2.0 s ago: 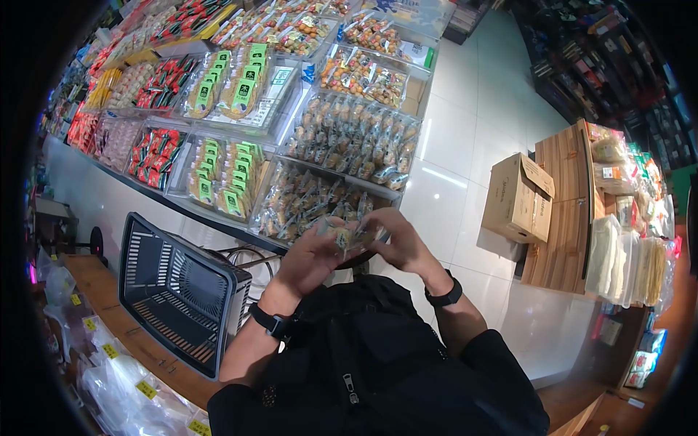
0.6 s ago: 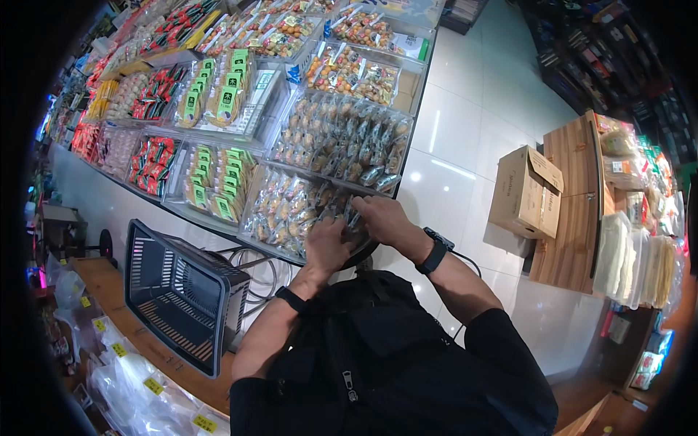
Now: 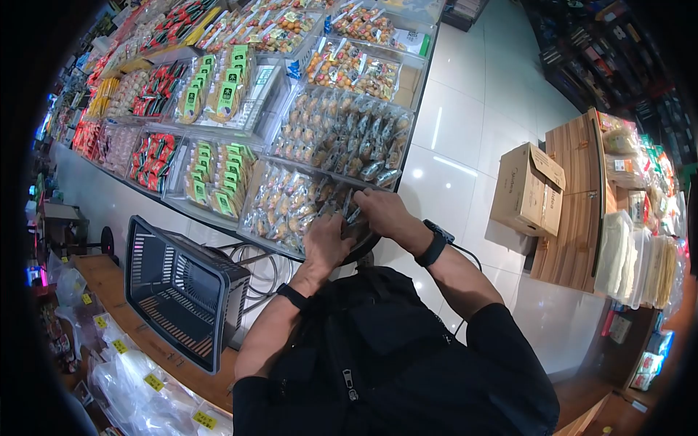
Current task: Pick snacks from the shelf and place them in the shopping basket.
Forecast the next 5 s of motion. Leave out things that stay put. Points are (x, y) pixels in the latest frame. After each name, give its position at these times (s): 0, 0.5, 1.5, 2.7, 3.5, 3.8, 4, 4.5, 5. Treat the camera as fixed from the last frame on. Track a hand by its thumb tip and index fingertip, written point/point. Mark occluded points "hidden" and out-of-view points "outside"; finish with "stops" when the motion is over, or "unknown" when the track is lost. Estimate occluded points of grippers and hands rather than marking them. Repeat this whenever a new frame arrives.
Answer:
left hand: (352, 241)/(342, 228) (349, 240)/(341, 231) (241, 361)/(242, 361) (320, 329)/(315, 314) (457, 282)/(453, 285) (476, 245)/(471, 250) (482, 222)/(480, 233) (486, 179)/(479, 176) (388, 72)/(363, 64)
right hand: (368, 211)/(364, 204) (369, 211)/(363, 203) (316, 322)/(310, 322) (417, 318)/(415, 318) (470, 304)/(466, 305) (492, 274)/(491, 275) (500, 243)/(497, 245) (510, 152)/(508, 152) (463, 94)/(458, 92)

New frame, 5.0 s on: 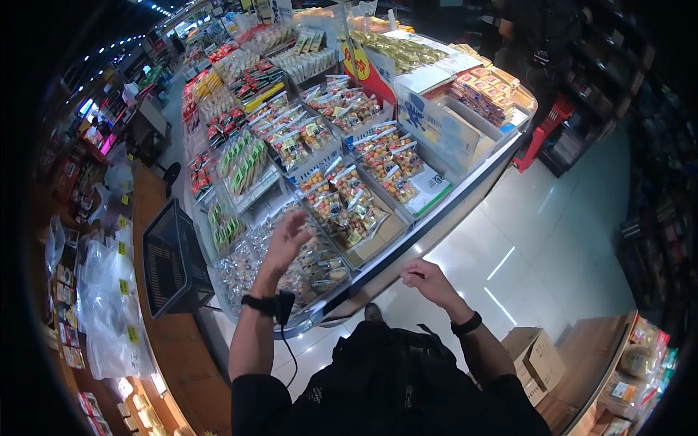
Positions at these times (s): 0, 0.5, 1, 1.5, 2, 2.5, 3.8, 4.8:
bunch of colorful snack packets: (332, 209) (332, 209) (339, 210) (336, 211) (337, 208) (335, 210) (300, 257) (195, 418)
left hand: (312, 233)/(306, 214) (312, 197)/(309, 175) (319, 194)/(314, 178) (331, 197)/(326, 187) (348, 191)/(338, 175) (338, 194)/(330, 184) (290, 256)/(265, 227) (182, 424)/(160, 412)
right hand: (405, 276)/(405, 272) (351, 243)/(359, 232) (346, 237)/(358, 224) (342, 230)/(356, 213) (341, 229)/(349, 213) (340, 232)/(343, 209) (313, 297)/(301, 255) (214, 430)/(194, 402)

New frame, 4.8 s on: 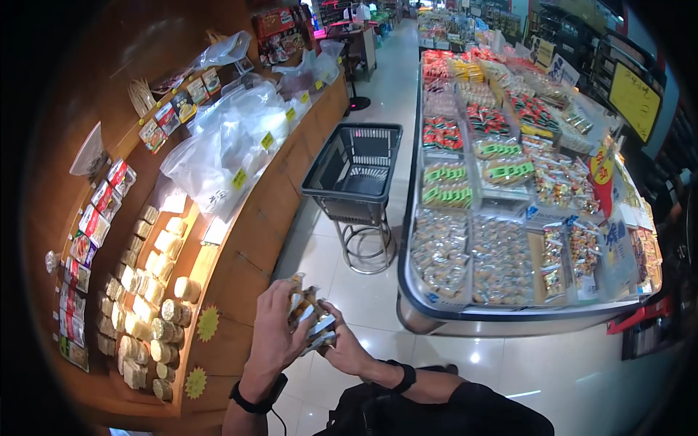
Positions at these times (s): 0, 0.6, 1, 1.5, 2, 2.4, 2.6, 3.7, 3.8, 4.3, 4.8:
bunch of colorful snack packets: (310, 318) (241, 265) (271, 176) (320, 135) (339, 139) (346, 148) (350, 153) (356, 169) (356, 169) (356, 169) (355, 163)
left hand: (309, 318)/(296, 285) (234, 263)/(224, 234) (266, 168)/(264, 145) (319, 126)/(317, 117) (341, 131)/(343, 128) (350, 141)/(351, 138) (354, 144)/(355, 143) (336, 145)/(337, 130) (335, 145)/(337, 131) (335, 149)/(343, 140) (356, 154)/(358, 159)
right hand: (316, 344)/(324, 302) (254, 293)/(253, 255) (276, 205)/(285, 178) (317, 152)/(329, 137) (331, 149)/(347, 143) (338, 157)/(351, 152) (343, 161)/(356, 157) (348, 176)/(363, 171) (348, 178)/(363, 171) (352, 178)/(364, 172) (353, 182)/(361, 182)

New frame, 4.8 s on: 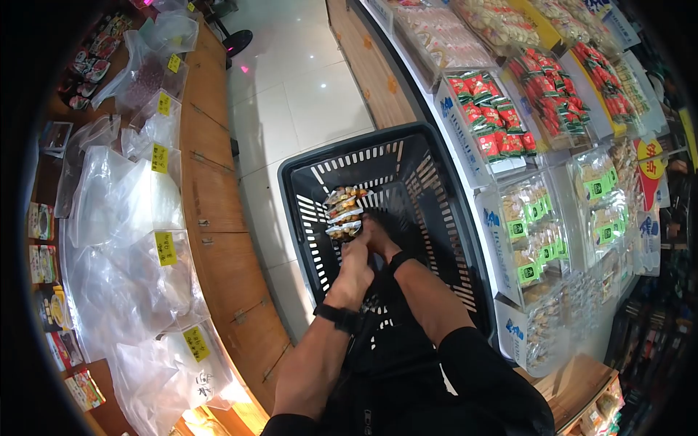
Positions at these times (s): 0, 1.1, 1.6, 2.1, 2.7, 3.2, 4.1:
left hand: (364, 230)/(367, 230) (342, 221)/(352, 225) (343, 224)/(352, 226) (341, 220)/(353, 226) (343, 220)/(352, 228) (354, 228)/(356, 228) (340, 232)/(340, 222)
right hand: (351, 236)/(358, 221) (344, 191)/(339, 187) (327, 204)/(321, 197) (359, 201)/(354, 188) (368, 205)/(370, 201) (369, 217)/(370, 209) (374, 256)/(375, 248)

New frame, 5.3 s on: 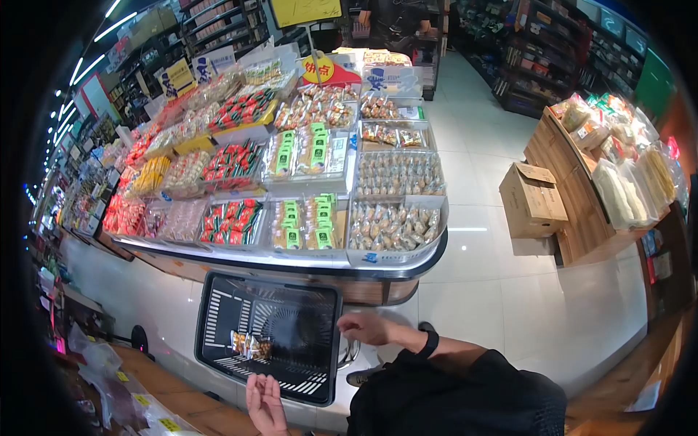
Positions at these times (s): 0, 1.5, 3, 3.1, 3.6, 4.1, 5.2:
bunch of clear-wrapped brown pastries: hidden hidden (421, 219) (421, 219) (422, 218) (425, 203) (387, 238)
left hand: (254, 388)/(254, 374) (430, 282)/(424, 277) (424, 252)/(421, 248) (425, 252)/(422, 248) (423, 249)/(420, 245) (434, 227)/(405, 210) (403, 245)/(376, 230)
right hand: (347, 336)/(344, 330) (463, 283)/(462, 283) (433, 215)/(423, 210) (435, 215)/(425, 210) (434, 216)/(426, 210) (436, 190)/(420, 176) (428, 204)/(414, 196)

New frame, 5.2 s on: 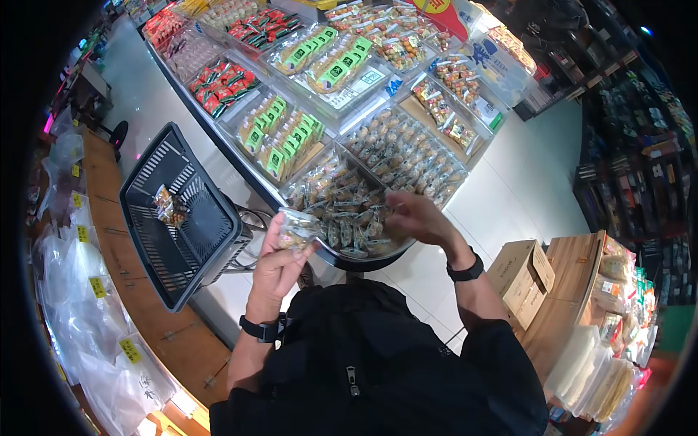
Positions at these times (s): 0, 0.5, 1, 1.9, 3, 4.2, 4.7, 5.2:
bunch of clear-wrapped brown pastries: (298, 230) (302, 230) (298, 233) (307, 249) (309, 252) (338, 264) (309, 292) (186, 320)
bunch of clear-wrapped brown pastries: (373, 229) (373, 229) (373, 229) (370, 230) (373, 223) (384, 227) (333, 252) (187, 229)
left hand: (300, 254)/(293, 210) (300, 250)/(296, 212) (303, 252)/(293, 213) (309, 266)/(300, 232) (309, 268)/(303, 235) (335, 285)/(341, 236) (309, 315)/(309, 262) (189, 337)/(178, 298)
right hand: (388, 226)/(384, 203) (380, 246)/(375, 222) (376, 247)/(376, 231) (382, 245)/(376, 224) (388, 234)/(382, 224) (398, 245)/(389, 217) (348, 269)/(331, 238) (186, 247)/(174, 226)

